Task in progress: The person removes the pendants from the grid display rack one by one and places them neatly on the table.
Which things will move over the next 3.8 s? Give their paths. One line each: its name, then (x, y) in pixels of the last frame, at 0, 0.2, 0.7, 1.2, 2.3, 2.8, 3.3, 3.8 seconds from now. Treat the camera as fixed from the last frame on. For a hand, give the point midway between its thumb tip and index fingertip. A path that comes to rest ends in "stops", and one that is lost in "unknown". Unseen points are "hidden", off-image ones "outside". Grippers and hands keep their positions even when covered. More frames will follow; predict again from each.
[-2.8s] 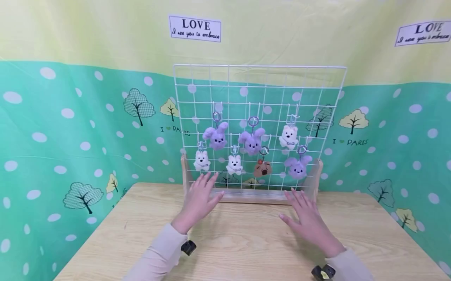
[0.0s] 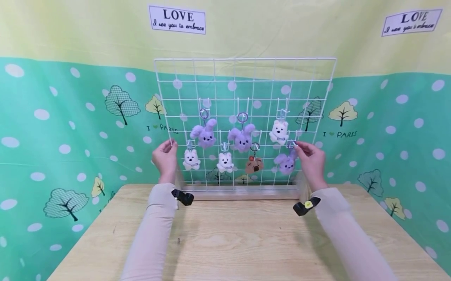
purple plush bunny keychain: (286, 164) (283, 164) (285, 164) (294, 166) (273, 216) (254, 232) (247, 230) (247, 221)
right hand: (295, 144) (294, 145) (291, 146) (300, 145) (274, 196) (252, 212) (245, 207) (246, 198)

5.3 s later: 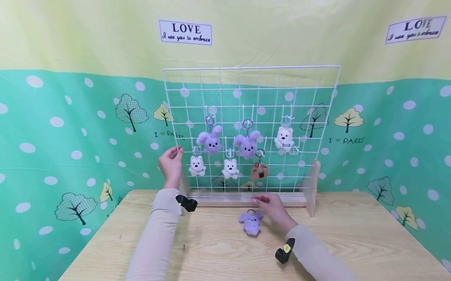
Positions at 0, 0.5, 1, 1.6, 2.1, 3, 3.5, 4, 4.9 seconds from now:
purple plush bunny keychain: (247, 146) (247, 146) (247, 146) (247, 146) (245, 146) (242, 145) (249, 146) (259, 170) (275, 217)
right hand: (251, 201) (259, 174) (256, 146) (250, 129) (248, 124) (248, 121) (253, 121) (267, 145) (281, 199)

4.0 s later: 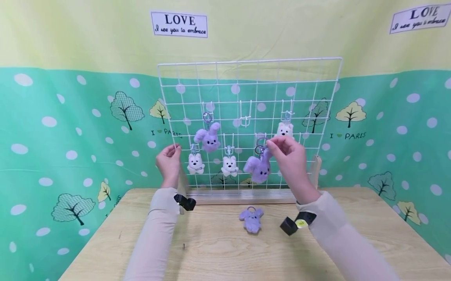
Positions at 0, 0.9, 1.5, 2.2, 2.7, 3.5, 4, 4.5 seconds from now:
purple plush bunny keychain: (259, 169) (276, 216) (275, 228) (273, 224) stops
right hand: (266, 142) (282, 197) (280, 211) (275, 204) (274, 201) (278, 203) (274, 202) (259, 181)

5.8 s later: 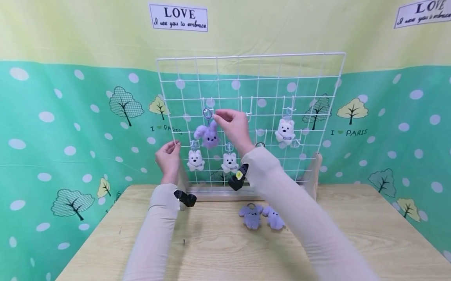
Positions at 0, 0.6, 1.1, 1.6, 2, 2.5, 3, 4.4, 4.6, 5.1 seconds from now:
purple plush bunny keychain: (209, 137) (202, 138) (205, 140) (215, 153) (257, 186) (291, 216) (302, 226) (303, 222) stops
right hand: (211, 114) (205, 115) (205, 113) (217, 125) (261, 159) (298, 196) (309, 208) (302, 203) (299, 196) (279, 172)

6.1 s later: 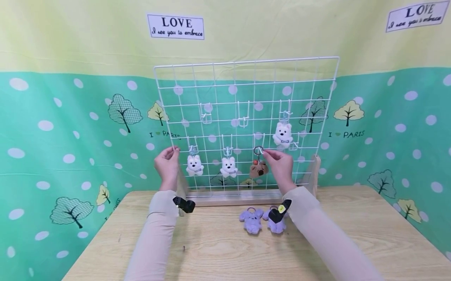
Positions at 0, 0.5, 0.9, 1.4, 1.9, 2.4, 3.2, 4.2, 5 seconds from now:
brown plush capybara keychain: (258, 169) (259, 169) (260, 169) (263, 171) (268, 181) (285, 198) (317, 224) (327, 231) (326, 230)
right hand: (261, 151) (261, 151) (262, 151) (265, 153) (271, 161) (290, 179) (325, 207) (343, 217) (338, 211)

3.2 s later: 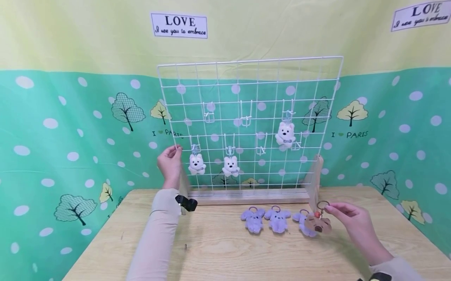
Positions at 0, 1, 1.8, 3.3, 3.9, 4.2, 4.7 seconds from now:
brown plush capybara keychain: (319, 225) (329, 232) (328, 230) (327, 225) stops
right hand: (327, 207) (345, 218) (341, 212) (329, 180) (304, 129) (295, 118) (286, 115)

